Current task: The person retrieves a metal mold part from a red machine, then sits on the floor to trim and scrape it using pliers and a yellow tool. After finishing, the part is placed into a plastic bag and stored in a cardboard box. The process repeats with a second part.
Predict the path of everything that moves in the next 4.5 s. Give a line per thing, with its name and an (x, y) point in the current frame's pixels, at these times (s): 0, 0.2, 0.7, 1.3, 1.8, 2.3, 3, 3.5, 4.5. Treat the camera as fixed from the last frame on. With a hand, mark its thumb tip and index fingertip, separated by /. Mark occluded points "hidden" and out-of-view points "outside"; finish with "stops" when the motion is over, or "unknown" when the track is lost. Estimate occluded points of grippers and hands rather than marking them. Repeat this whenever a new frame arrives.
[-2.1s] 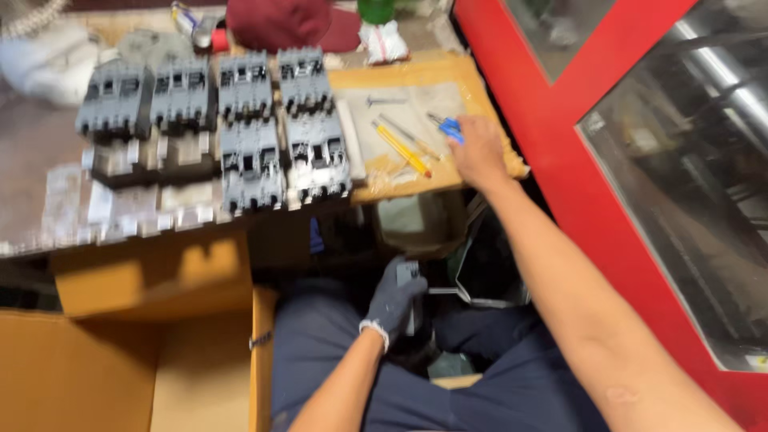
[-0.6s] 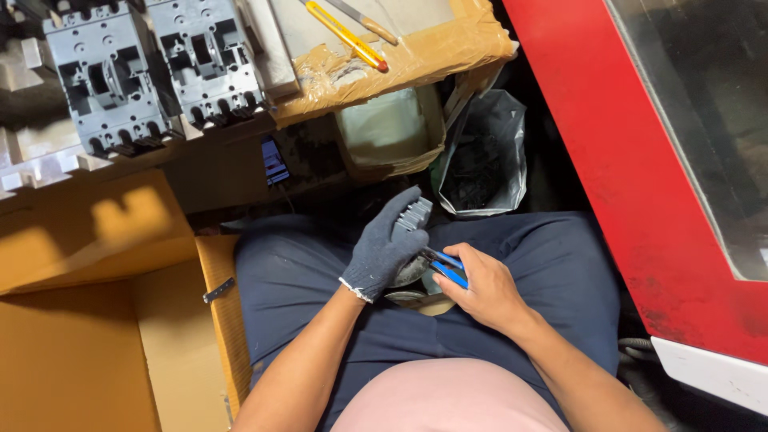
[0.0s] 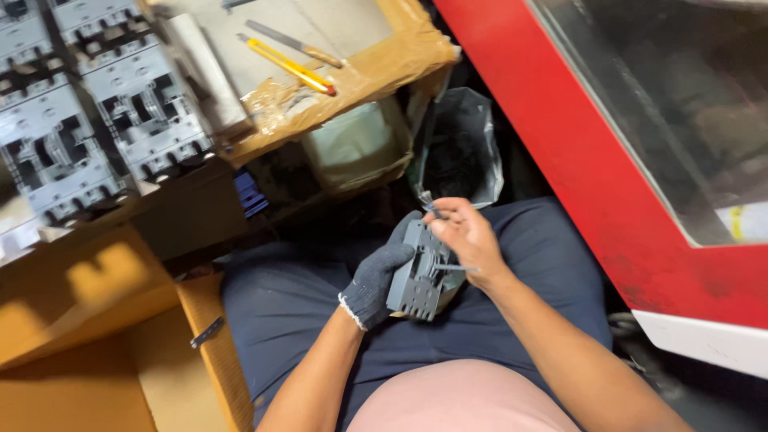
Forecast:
gray plastic molded housing: (419, 271) (417, 282) (428, 241) (366, 236) (392, 237) (369, 230) (352, 215) (307, 66) (306, 58)
blue-handled cutting pliers: (434, 210) (425, 215) (459, 196) (417, 273) (431, 282) (453, 186) (383, 38) stops
flat metal file with wooden handle: (294, 44) (294, 44) (294, 44) (294, 44) (294, 44) (294, 44) (285, 34) (351, 2) (336, 108)
left hand: (404, 248)/(418, 217) (404, 252)/(422, 230) (427, 282)/(402, 209) (354, 234)/(362, 191) (399, 263)/(389, 207) (361, 219)/(352, 186) (346, 215)/(345, 183) (327, 83)/(319, 52) (325, 78)/(323, 47)
right hand: (435, 226)/(433, 209) (428, 231)/(424, 217) (457, 205)/(449, 205) (414, 292)/(419, 253) (427, 294)/(417, 267) (457, 198)/(456, 184) (312, 56)/(315, 41) (376, 23)/(368, 14) (337, 115)/(336, 129)

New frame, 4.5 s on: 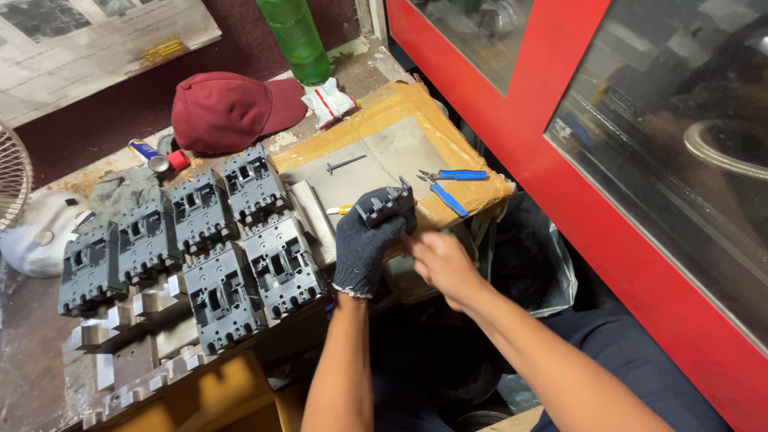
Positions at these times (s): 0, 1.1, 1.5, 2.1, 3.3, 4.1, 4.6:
gray plastic molded housing: (386, 209) (501, 321) (461, 262) (381, 210) (382, 208) (385, 206) (386, 246)
flat metal file with wooden handle: (410, 242) (537, 258) (605, 246) (418, 260) (413, 247) (406, 237) (507, 326)
left hand: (401, 223)/(399, 198) (490, 366)/(474, 289) (474, 285)/(455, 238) (394, 223)/(388, 192) (399, 221)/(387, 186) (399, 221)/(386, 186) (382, 240)/(378, 215)
right hand: (410, 244)/(409, 256) (542, 259)/(527, 266) (592, 257)/(569, 265) (430, 267)/(429, 286) (417, 251)/(416, 268) (410, 244)/(407, 251) (519, 336)/(514, 349)

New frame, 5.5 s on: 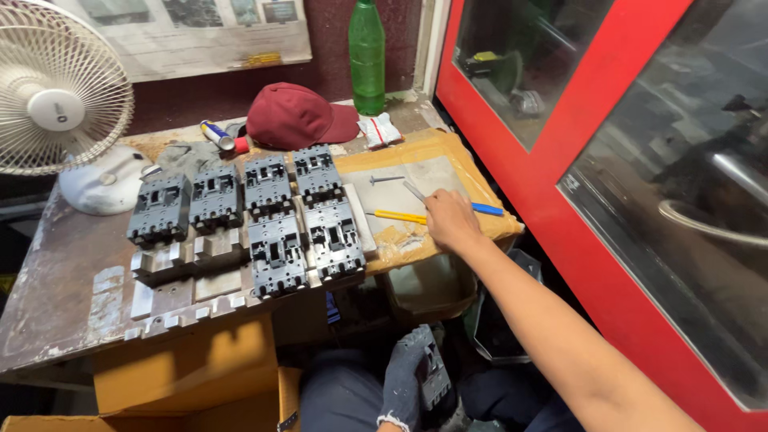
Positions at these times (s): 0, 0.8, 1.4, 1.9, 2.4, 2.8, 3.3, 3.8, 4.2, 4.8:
gray plastic molded housing: (427, 366) (455, 383) (478, 358) (456, 348) (454, 349) (444, 342) stops
yellow utility knife: (400, 216) (511, 341) (563, 388) (525, 384) (504, 384) outside (499, 400) (480, 394) (532, 367) (531, 365)
left hand: (420, 338)/(425, 324) (454, 334)/(469, 330) (451, 332)/(477, 332) (432, 319)/(460, 315) (430, 323)/(459, 318) (427, 315)/(443, 310) (427, 319)/(441, 293) (422, 325)/(432, 295) (411, 315)/(431, 298) (418, 316)/(433, 298)
right hand: (431, 207)/(427, 201) (485, 356)/(484, 358) (504, 405)/(517, 390) (501, 399)/(497, 392) (485, 402)/(484, 398) outside (472, 417)/(472, 405) (463, 421)/(466, 407) (500, 391)/(500, 361) (502, 389)/(499, 361)

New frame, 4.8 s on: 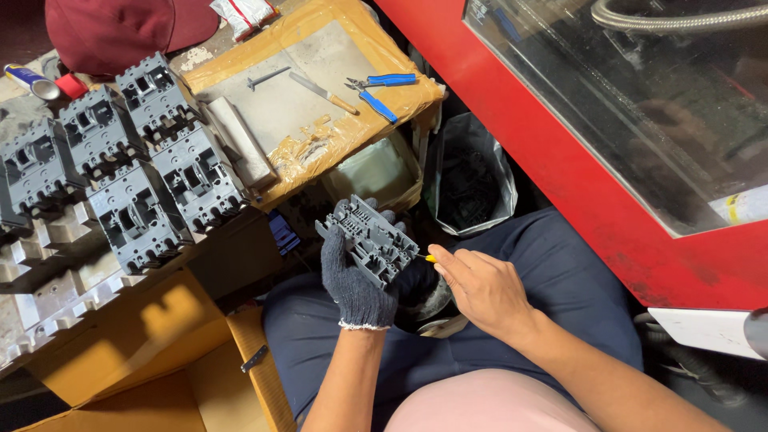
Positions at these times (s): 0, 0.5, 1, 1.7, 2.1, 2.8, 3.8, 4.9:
gray plastic molded housing: (371, 241) (369, 240) (397, 268) hidden hidden hidden (369, 266) (384, 267)
yellow utility knife: (431, 258) (452, 255) (427, 245) hidden hidden (315, 217) (432, 278) (448, 276)
left hand: (333, 229)/(350, 203) (335, 234)/(355, 203) (408, 261)/(393, 251) (439, 265)/(439, 253) (434, 271)/(432, 262) (406, 254)/(407, 251) (335, 253)/(363, 232) (358, 278)/(362, 220)
right hand: (440, 271)/(432, 246) (446, 264)/(438, 257) (414, 255)/(414, 253) (251, 254)/(255, 241) (269, 243)/(273, 233) (316, 229)/(317, 214) (433, 286)/(430, 269) (427, 295)/(427, 267)

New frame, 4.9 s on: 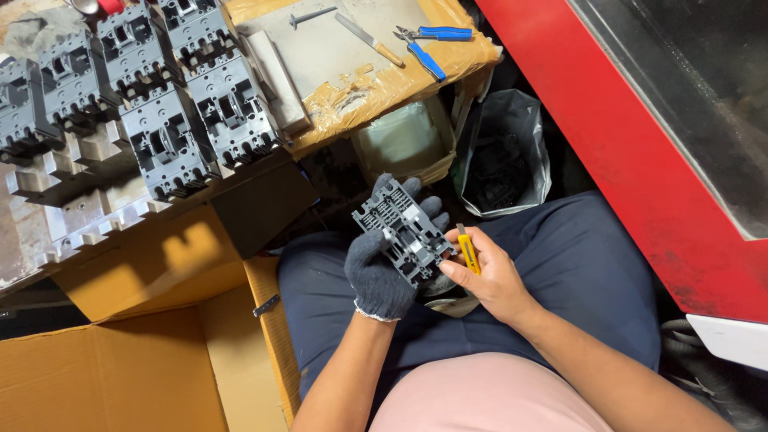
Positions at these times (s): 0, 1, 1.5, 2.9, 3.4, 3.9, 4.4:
yellow utility knife: (468, 251) (435, 256) (441, 270) (435, 286) (459, 291) (454, 271) (453, 262)
left hand: (380, 236)/(390, 180) (396, 249)/(393, 189) (382, 244)/(391, 187) (378, 228)/(412, 205) (375, 225)/(403, 199) (371, 229)/(398, 200) (376, 235)/(402, 207)
right hand: (444, 267)/(447, 239) (441, 276)/(459, 279) (452, 282)/(459, 278) (442, 293)/(447, 291) (455, 296)/(447, 287) (461, 279)/(450, 260) (463, 264)/(451, 253)

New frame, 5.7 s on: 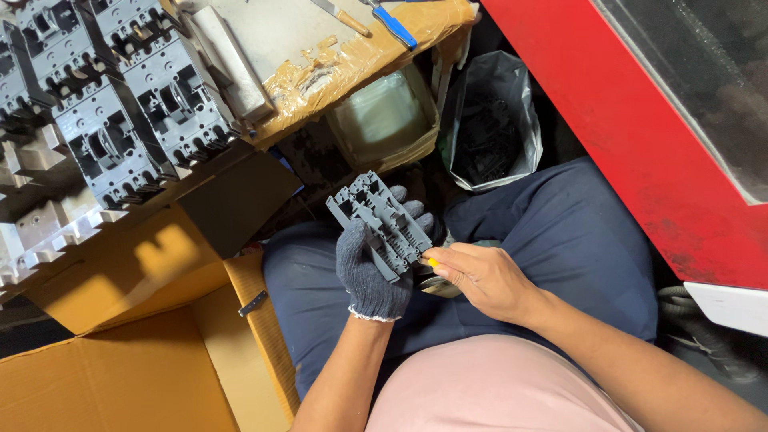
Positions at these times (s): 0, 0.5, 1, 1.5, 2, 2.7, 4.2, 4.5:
gray plastic molded housing: (379, 224) (380, 223) (384, 229) (419, 211) (434, 224) outside outside outside
yellow utility knife: (432, 263) (466, 252) (472, 241) (467, 228) (484, 182) (456, 202) (447, 189) (342, 57)
left hand: (358, 226)/(383, 197) (351, 231)/(389, 187) (350, 243)/(381, 179) (391, 194)/(412, 178) (429, 266)/(384, 193) outside (143, 98)/(52, 90) (138, 106)/(43, 81)
right hand: (439, 268)/(427, 252) (452, 260)/(446, 243) (463, 249)/(452, 226) (446, 239)/(443, 217) (464, 192)/(455, 185) (456, 213)/(450, 198) (451, 194)/(439, 179) (354, 43)/(342, 47)

